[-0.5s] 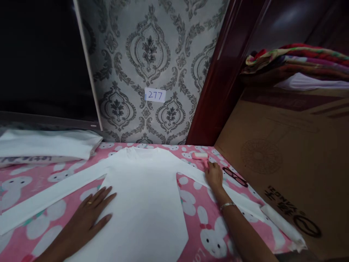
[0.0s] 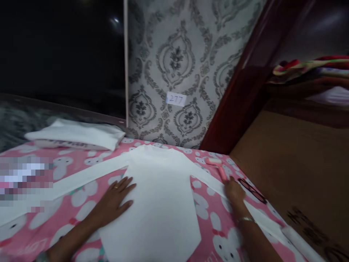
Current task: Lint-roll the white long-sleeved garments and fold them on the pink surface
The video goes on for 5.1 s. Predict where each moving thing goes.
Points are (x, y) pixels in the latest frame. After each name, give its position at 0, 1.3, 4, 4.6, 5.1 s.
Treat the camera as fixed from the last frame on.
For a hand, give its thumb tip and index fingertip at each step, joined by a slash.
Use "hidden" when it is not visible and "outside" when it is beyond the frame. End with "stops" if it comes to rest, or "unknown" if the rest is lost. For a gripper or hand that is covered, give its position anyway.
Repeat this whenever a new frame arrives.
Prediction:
white long-sleeved shirt: (155, 193) (129, 202) (149, 167) (151, 182) (149, 182)
left hand: (131, 201)/(136, 186) (107, 213)/(117, 200) (93, 88)/(95, 89) (90, 177)/(84, 173) (86, 144)/(85, 141)
right hand: (227, 181)/(230, 178) outside (213, 118)/(213, 118) (193, 212)/(194, 197) (238, 177)/(239, 171)

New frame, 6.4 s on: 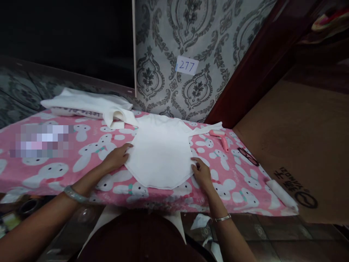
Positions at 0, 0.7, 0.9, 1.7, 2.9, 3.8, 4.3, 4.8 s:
left hand: (126, 155)/(131, 146) (136, 169)/(145, 170) (134, 168)/(144, 167) (140, 165)/(149, 156) (139, 115)/(138, 115) (163, 132)/(164, 126) stops
right hand: (193, 165)/(192, 159) (180, 178)/(166, 175) (184, 176)/(172, 171) (171, 168)/(168, 157) (187, 125)/(186, 125) (173, 130)/(174, 123) unknown

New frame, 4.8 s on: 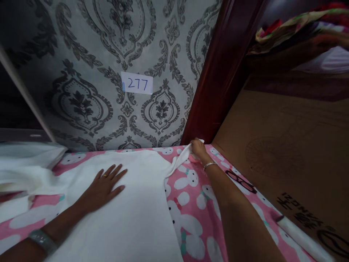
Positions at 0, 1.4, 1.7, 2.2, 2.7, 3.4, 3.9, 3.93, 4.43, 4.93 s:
white long-sleeved shirt: hidden (119, 213) (119, 218) (118, 222) stops
pink lint roller: (204, 162) (204, 162) (204, 162) (204, 162) (188, 158) (250, 195) (235, 185) (229, 184) (248, 206) (210, 197)
left hand: (122, 186)/(127, 170) (123, 182)/(127, 168) (123, 182)/(127, 169) (123, 183)/(127, 169) (124, 184)/(127, 170) (123, 180)/(127, 167) (130, 194)/(130, 179) (130, 194)/(130, 179) (129, 194)/(130, 178) (116, 208)/(120, 188)

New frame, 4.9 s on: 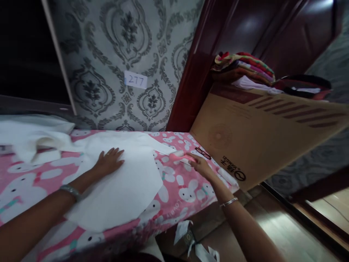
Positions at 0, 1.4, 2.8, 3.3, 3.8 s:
pink lint roller: (180, 156) (128, 155) (95, 130) (99, 157) (103, 156)
left hand: (121, 159)/(121, 151) (96, 173)/(95, 161) (79, 170)/(83, 162) (73, 170)/(78, 163) (76, 170)/(73, 174)
right hand: (189, 161)/(186, 153) (137, 154)/(133, 147) (102, 134)/(101, 129) (110, 159)/(105, 153) (112, 158)/(110, 151)

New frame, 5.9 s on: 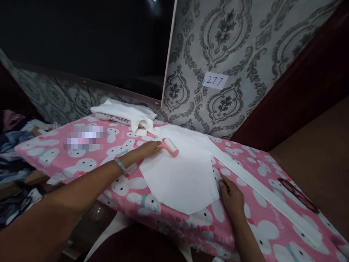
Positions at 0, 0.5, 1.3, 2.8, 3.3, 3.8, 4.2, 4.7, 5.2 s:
pink lint roller: (168, 147) (145, 149) (145, 160) hidden (184, 162) (187, 173) (189, 159) (211, 189) (207, 206)
left hand: (161, 147)/(160, 148) (134, 151)/(132, 154) (132, 155)/(128, 159) unknown
right hand: (221, 182)/(220, 174) (218, 182)/(217, 175) (219, 183)/(217, 176) (220, 182)/(218, 175) (191, 179)/(189, 169) (190, 195)/(193, 173) (197, 168)/(194, 158) (230, 208)/(222, 189) (228, 229)/(216, 208)

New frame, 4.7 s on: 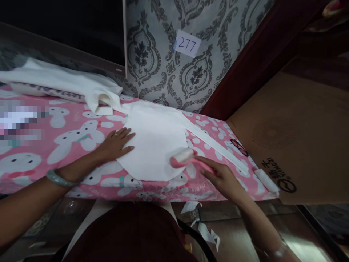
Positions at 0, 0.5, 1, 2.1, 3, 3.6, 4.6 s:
pink lint roller: (185, 159) (182, 173) (170, 117) (188, 150) (194, 167) (183, 162) (119, 128)
left hand: (132, 146)/(135, 134) (133, 147)/(135, 135) (131, 146)/(133, 135) (131, 145)/(134, 134) (132, 147)/(134, 136) (129, 145)/(130, 137) (61, 143)/(64, 140)
right hand: (200, 169)/(194, 156) (199, 185)/(189, 172) (177, 122)/(175, 115) (203, 155)/(193, 147) (210, 171)/(199, 161) (200, 168)/(187, 159) (136, 135)/(127, 126)

